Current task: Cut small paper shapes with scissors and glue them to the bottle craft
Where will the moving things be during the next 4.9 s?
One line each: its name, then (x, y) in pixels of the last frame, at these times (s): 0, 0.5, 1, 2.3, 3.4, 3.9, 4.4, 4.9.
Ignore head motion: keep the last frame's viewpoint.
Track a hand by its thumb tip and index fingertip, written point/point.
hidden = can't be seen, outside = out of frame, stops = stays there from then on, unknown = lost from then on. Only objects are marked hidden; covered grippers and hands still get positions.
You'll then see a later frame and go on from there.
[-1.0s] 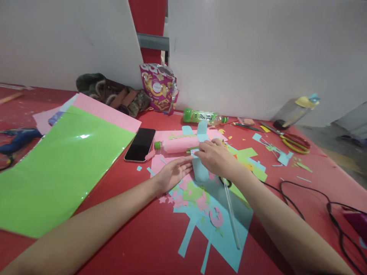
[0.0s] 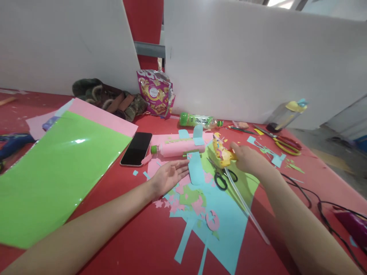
yellow hot glue gun: (223, 154) (224, 157) (221, 159) (219, 160) (219, 164) stops
right hand: (240, 161)/(230, 151) (233, 166)/(224, 160) (234, 168)/(226, 166) (231, 168)/(227, 167) (193, 193)/(192, 194) (175, 198)/(172, 199) (178, 194)/(174, 199) (203, 152)/(198, 155)

